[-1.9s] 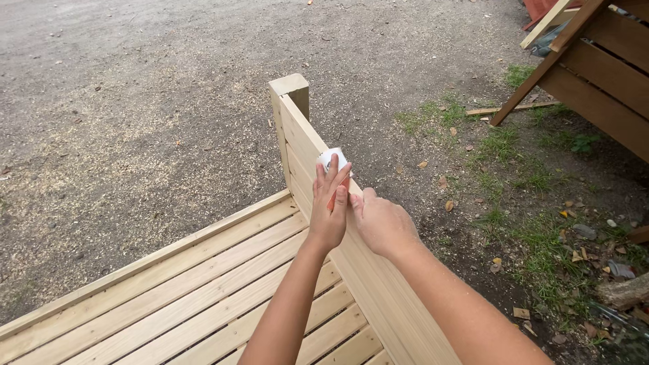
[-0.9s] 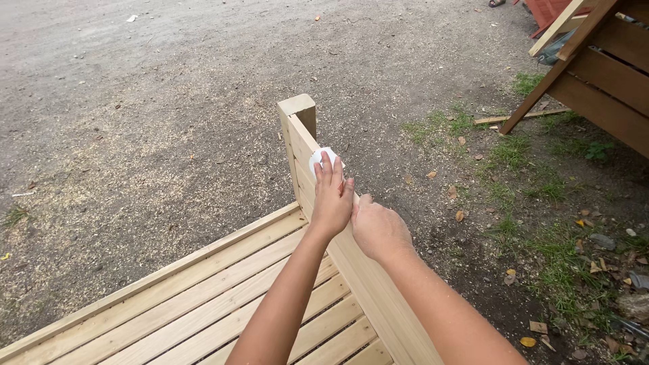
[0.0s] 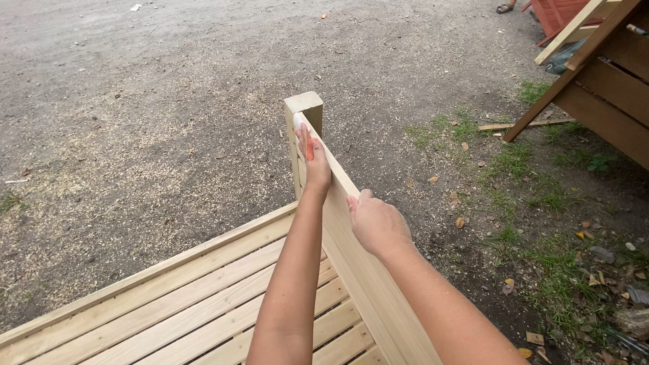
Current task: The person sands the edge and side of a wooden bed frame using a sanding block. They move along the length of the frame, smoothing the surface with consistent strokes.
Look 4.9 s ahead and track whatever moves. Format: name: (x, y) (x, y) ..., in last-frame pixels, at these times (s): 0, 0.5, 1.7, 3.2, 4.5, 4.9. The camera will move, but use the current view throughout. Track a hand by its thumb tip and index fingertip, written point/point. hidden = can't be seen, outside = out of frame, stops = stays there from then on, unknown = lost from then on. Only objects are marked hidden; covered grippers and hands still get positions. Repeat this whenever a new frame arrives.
folded orange and white sandpaper: (304, 137) (295, 140) (295, 152) (313, 213) (317, 206) (324, 217)
left hand: (314, 139)/(303, 123) (301, 128)/(293, 118) (299, 140)/(293, 130) (314, 199)/(319, 187) (322, 197)/(315, 185) (329, 207)/(319, 193)

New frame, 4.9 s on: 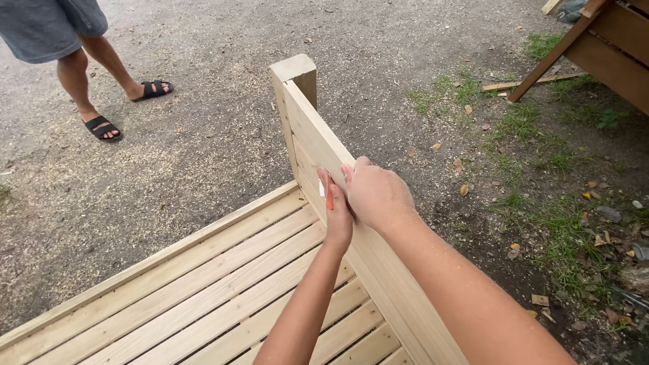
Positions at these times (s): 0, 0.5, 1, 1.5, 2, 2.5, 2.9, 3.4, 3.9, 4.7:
folded orange and white sandpaper: (328, 194) (301, 158) (290, 137) (292, 128) (373, 246) (351, 199) (334, 186) (353, 230) (365, 259) (337, 217)
left hand: (333, 183)/(321, 168) (303, 144)/(300, 134) (293, 120)/(295, 116) (295, 111)/(283, 92) (388, 250)/(377, 211) (370, 201)/(360, 169) (338, 175)/(322, 153) (359, 223)/(342, 203) (376, 253)/(359, 229) (343, 205)/(328, 192)
right hand: (345, 166)/(364, 175) (346, 169)/(364, 177) (348, 166)/(365, 175) (346, 171)/(363, 180) (397, 232)/(404, 235) (427, 275)/(440, 284) (430, 279)/(443, 288) (429, 282)/(441, 293) (428, 287)/(443, 297) (425, 281)/(437, 290)

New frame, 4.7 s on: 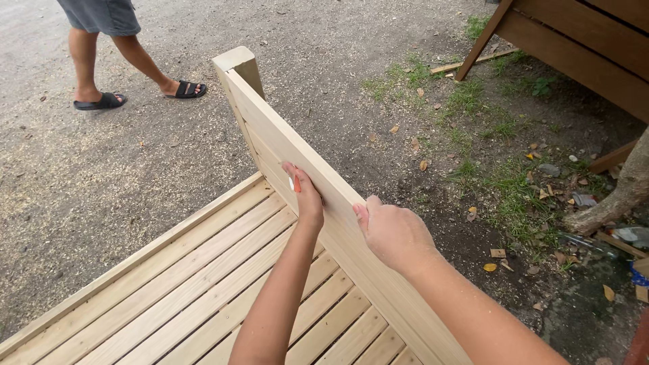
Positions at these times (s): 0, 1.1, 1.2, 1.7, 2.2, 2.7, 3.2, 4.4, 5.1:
folded orange and white sandpaper: (295, 182) (353, 234) (339, 215) (368, 252) (316, 206) (307, 205) (325, 219) (309, 200) (321, 204)
left hand: (298, 169)/(286, 163) (374, 236)/(356, 205) (356, 215)/(336, 188) (382, 246)/(357, 217) (322, 198)/(310, 185) (309, 192)/(301, 186) (327, 206)/(312, 199) (315, 184)/(299, 176) (325, 191)/(307, 176)
right hand: (358, 205)/(373, 215) (358, 202)/(371, 212) (357, 204)/(371, 213) (353, 198)/(366, 204) (395, 258)/(418, 258) (394, 266)/(415, 266) (396, 264)/(418, 264) (395, 261)/(417, 261) (394, 258)/(416, 259)

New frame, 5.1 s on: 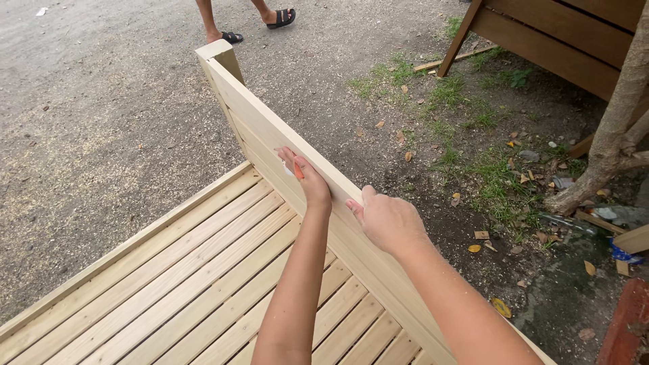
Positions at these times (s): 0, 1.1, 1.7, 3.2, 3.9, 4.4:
folded orange and white sandpaper: (295, 169) (333, 219) (353, 236) (460, 345) (440, 321) (417, 309)
left hand: (296, 155)/(283, 147) (337, 209)/(320, 199) (362, 226)/(340, 216) (478, 340)/(439, 311) (452, 314)/(419, 292) (430, 306)/(402, 281)
right hand: (351, 202)/(373, 205) (450, 295)/(475, 304) (471, 310)/(494, 320) outside outside outside

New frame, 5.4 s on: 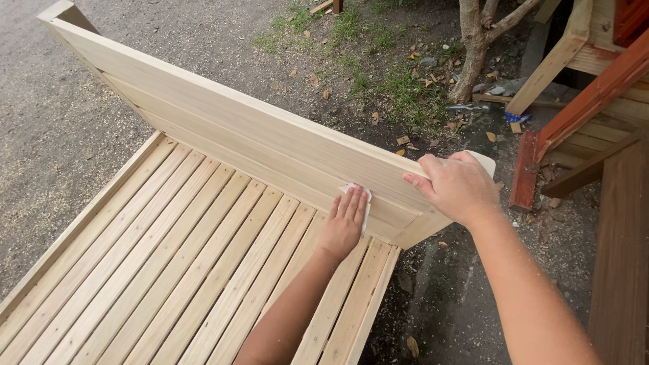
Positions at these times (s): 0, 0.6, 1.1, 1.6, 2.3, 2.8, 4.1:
folded orange and white sandpaper: (354, 206) (390, 213) (411, 216) (408, 213) (391, 207) (402, 216) (392, 225)
left hand: (358, 221)/(362, 193) (414, 207)/(380, 200) (426, 212)/(398, 201) (419, 206)/(392, 195) (409, 205)/(391, 189) (416, 207)/(389, 197) (399, 213)/(375, 208)
right hand: (404, 178)/(429, 177) (434, 173)/(441, 165) (444, 169)/(447, 165) (437, 169)/(443, 163) (435, 169)/(441, 166) (434, 171)/(441, 164) (435, 171)/(446, 169)

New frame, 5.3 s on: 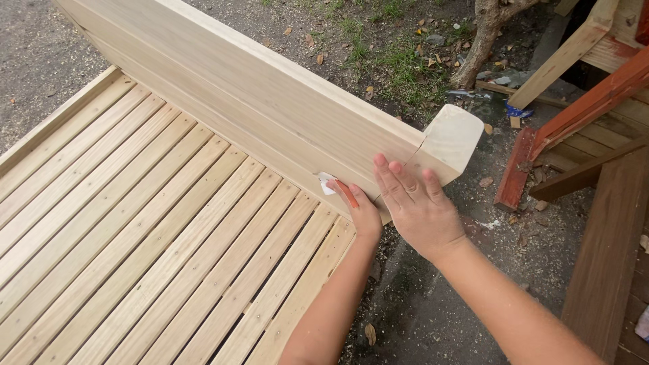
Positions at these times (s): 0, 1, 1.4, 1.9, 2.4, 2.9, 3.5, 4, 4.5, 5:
folded orange and white sandpaper: (339, 190) (312, 170) (304, 163) (288, 159) (277, 176) (326, 167) (322, 170) (330, 169) (326, 167) (317, 158)
left hand: (342, 177)/(322, 170) (322, 161)/(297, 151) (323, 162)/(297, 146) (299, 159)/(286, 143) (254, 178)/(271, 175) (232, 199)/(223, 181) (235, 202)/(227, 178) (219, 195)/(201, 175) (229, 194)/(221, 170) (232, 183)/(224, 161)
right hand: (393, 190)/(376, 154) (385, 203)/(366, 175) (383, 206)/(367, 179) (379, 207)/(368, 178) (270, 176)/(274, 159) (327, 168)/(300, 147) (308, 170)/(281, 149) (315, 177)/(291, 151) (316, 170)/(288, 148) (307, 169)/(285, 145)

